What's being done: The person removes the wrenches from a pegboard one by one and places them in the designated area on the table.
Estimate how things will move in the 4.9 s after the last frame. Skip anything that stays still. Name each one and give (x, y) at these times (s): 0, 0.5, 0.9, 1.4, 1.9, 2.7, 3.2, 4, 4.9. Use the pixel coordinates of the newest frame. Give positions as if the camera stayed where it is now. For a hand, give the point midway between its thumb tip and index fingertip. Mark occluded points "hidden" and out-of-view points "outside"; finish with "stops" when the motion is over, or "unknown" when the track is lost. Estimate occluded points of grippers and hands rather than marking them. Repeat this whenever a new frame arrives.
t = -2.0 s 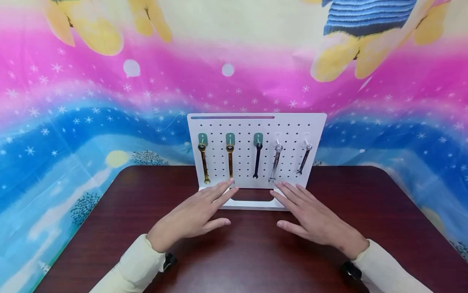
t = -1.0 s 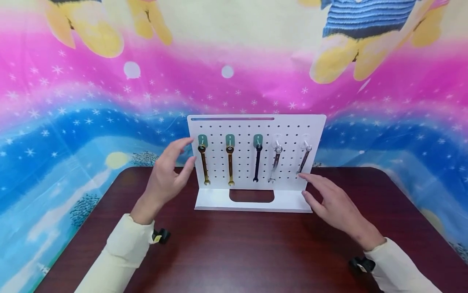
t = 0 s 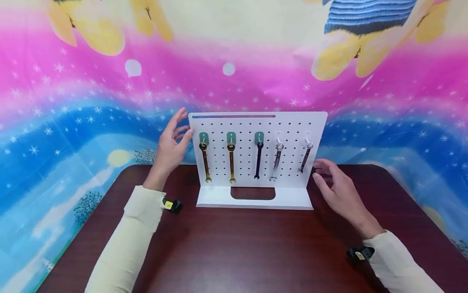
small silver wrench: (306, 158) (306, 158) (305, 159) (303, 162) (304, 165) (307, 166) (311, 166) (321, 167) (319, 191)
right hand: (318, 167) (311, 162) (310, 162) (305, 165) (306, 163) (308, 159) (313, 157) (322, 160) (320, 185)

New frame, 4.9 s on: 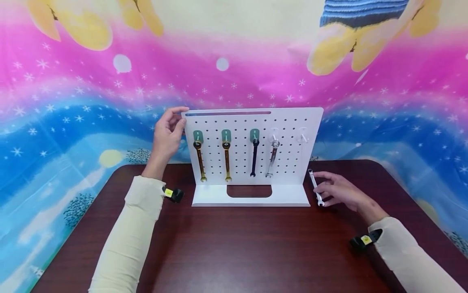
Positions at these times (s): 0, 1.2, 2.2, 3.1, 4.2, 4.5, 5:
small silver wrench: (316, 187) (311, 197) (314, 200) stops
large silver wrench: (272, 160) (272, 160) (272, 160) (272, 160) (274, 166) (276, 168) (278, 171)
right hand: (317, 181) (312, 192) (310, 189) (280, 164) (276, 165) (277, 163) (280, 163)

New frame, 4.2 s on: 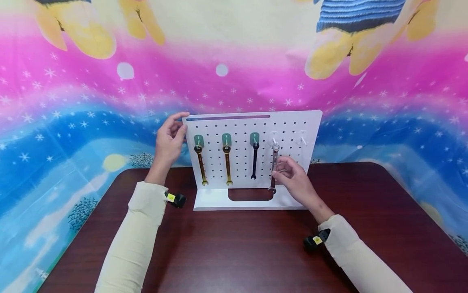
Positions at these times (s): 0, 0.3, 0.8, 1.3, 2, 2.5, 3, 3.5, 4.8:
large silver wrench: (274, 168) (276, 171) (278, 173) (282, 174) (286, 172) (296, 181) (306, 188) (317, 189) (320, 199)
right hand: (276, 168) (278, 166) (280, 166) (283, 168) (288, 165) (298, 174) (307, 180) (317, 180) (318, 189)

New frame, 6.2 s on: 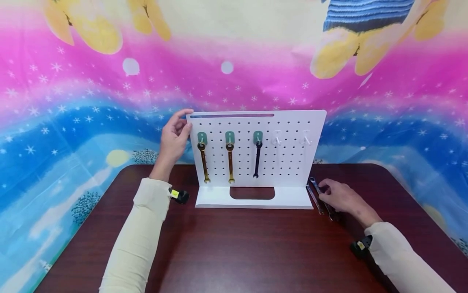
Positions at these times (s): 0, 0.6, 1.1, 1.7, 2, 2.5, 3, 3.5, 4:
right hand: (323, 191) (308, 185) (284, 181) (261, 171) (257, 169) (256, 169) (258, 167) stops

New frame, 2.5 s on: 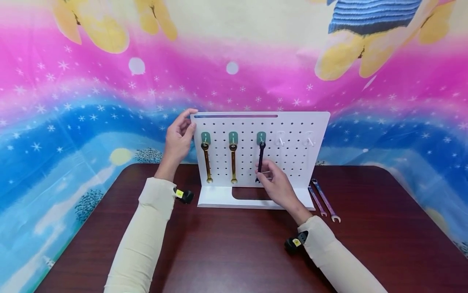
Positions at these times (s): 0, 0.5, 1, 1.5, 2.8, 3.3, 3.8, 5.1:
purple wrench: (260, 163) (260, 165) (260, 167) (261, 167) (262, 168) (263, 167) (270, 167) (320, 193)
right hand: (259, 169) (261, 168) (262, 166) (263, 165) (264, 165) (265, 164) (271, 164) (321, 188)

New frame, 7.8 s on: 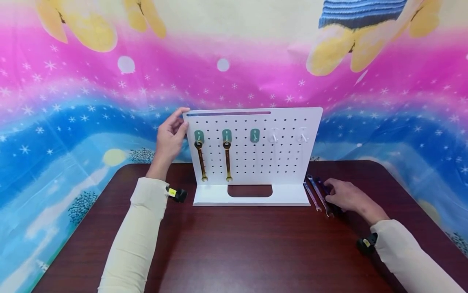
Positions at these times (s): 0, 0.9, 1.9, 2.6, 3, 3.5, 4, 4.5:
gold wrench: (228, 162) (228, 162) (228, 162) (228, 162) (227, 165) (227, 168) stops
right hand: (329, 192) (316, 185) (252, 175) (233, 167) (228, 172) (227, 171) (227, 168) (228, 167)

